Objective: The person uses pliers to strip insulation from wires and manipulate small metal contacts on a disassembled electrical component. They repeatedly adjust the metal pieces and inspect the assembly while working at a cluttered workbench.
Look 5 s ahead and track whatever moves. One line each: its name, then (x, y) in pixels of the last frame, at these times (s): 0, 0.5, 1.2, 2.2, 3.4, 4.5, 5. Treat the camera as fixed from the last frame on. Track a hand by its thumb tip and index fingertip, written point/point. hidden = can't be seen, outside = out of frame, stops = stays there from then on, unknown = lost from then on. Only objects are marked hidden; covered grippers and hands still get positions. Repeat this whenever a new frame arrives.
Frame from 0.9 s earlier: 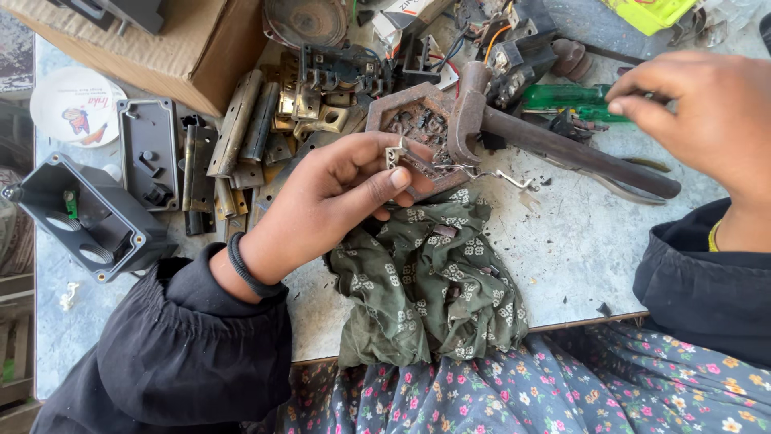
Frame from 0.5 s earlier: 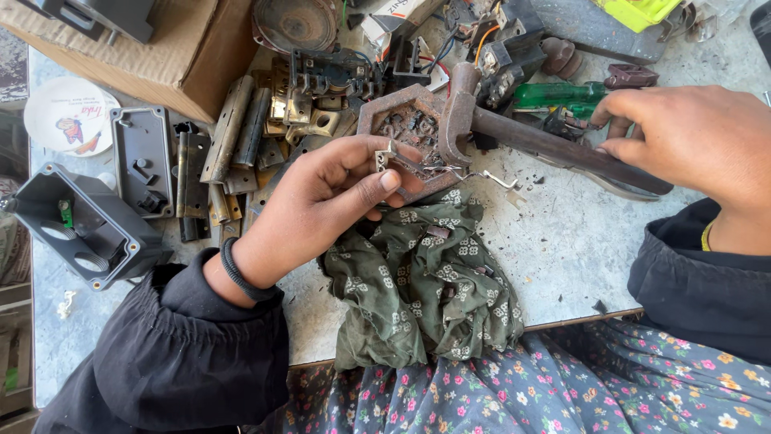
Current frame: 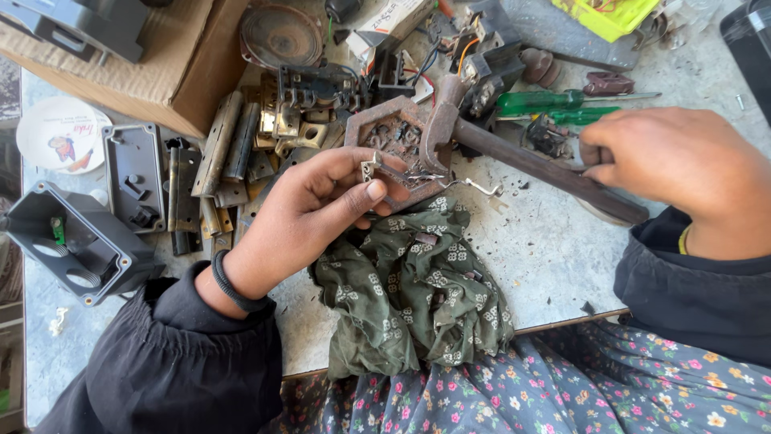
small metal contact assembly with wires: (407, 177) (406, 176) (408, 176) (390, 153) (388, 154) (418, 184) (415, 178)
metal pliers: (573, 171) (579, 154) (584, 148) (637, 91) (470, 176) (457, 180) (451, 184)
left hand: (375, 188)/(397, 166) (374, 187)/(394, 167) (375, 189)/(397, 167) (359, 172)/(379, 146) (368, 183)/(383, 146) (402, 217)/(398, 202) (403, 212)/(398, 194)
right hand: (598, 181)/(601, 161) (604, 173)/(593, 151) (613, 157)/(596, 142) (643, 124)/(607, 110) (471, 250)/(474, 189) (467, 225)/(482, 201) (460, 228)/(473, 191)

